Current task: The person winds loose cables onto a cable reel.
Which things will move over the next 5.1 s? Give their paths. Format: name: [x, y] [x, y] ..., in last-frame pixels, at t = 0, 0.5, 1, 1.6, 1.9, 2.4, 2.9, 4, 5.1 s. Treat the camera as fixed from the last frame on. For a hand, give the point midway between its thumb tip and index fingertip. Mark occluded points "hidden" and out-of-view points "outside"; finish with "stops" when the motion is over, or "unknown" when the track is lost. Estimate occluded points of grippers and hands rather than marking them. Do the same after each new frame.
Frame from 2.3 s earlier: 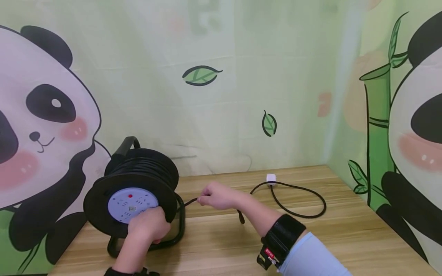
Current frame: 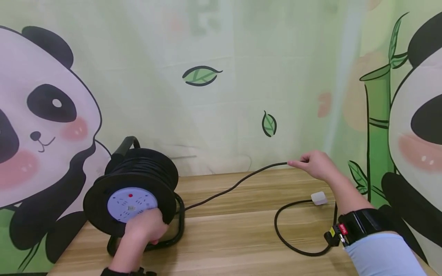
black cable with white plug: [287, 163] [279, 166] [268, 169] [259, 172] [251, 174] [240, 178] [229, 182] [195, 192] [221, 188]
right hand: [289, 164] [281, 166] [271, 169] [261, 172] [253, 174] [244, 177] [232, 182] [197, 191] [223, 188]

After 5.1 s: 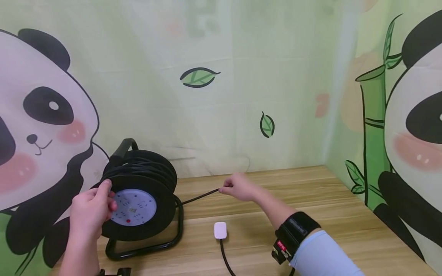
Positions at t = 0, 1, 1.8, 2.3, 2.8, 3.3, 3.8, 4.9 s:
black cable with white plug: [220, 189] [282, 171] [276, 172] [264, 174] [248, 179] [233, 182] [220, 187] [224, 188]
left hand: [119, 184] [118, 184] [133, 185] [150, 187] [164, 193] [170, 204] [171, 213] [169, 219]
right hand: [221, 189] [277, 172] [268, 175] [255, 177] [240, 182] [226, 185] [213, 189] [218, 190]

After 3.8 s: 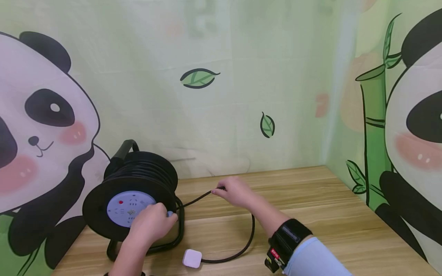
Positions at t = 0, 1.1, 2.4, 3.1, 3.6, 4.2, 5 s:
black cable with white plug: [221, 188] [224, 189] [241, 186] [237, 193] [227, 193] [217, 189] [210, 186]
left hand: [172, 214] [170, 220] [169, 221] [167, 225] [154, 235] [131, 239] [107, 230]
right hand: [213, 190] [219, 190] [279, 172] [278, 175] [262, 176] [245, 178] [235, 179]

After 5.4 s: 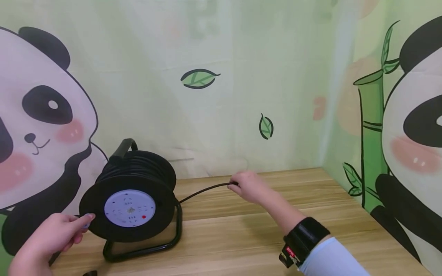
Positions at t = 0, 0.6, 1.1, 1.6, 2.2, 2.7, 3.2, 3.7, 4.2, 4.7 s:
black cable with white plug: [206, 189] [199, 203] [192, 209] [180, 211] [173, 223] [162, 232] hidden hidden hidden hidden
left hand: [97, 218] [107, 196] [132, 186] [150, 189] [160, 192] [165, 195] [168, 203] [171, 210] [168, 219] [164, 226]
right hand: [227, 184] [206, 202] [191, 204] [178, 212] [175, 213] [183, 202] [209, 194] [235, 197] [245, 201] [253, 196]

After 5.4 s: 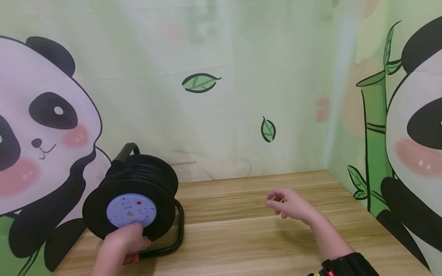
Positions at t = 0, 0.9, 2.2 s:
black cable with white plug: hidden [90, 182] [111, 162]
left hand: [151, 237] [123, 237] [103, 226]

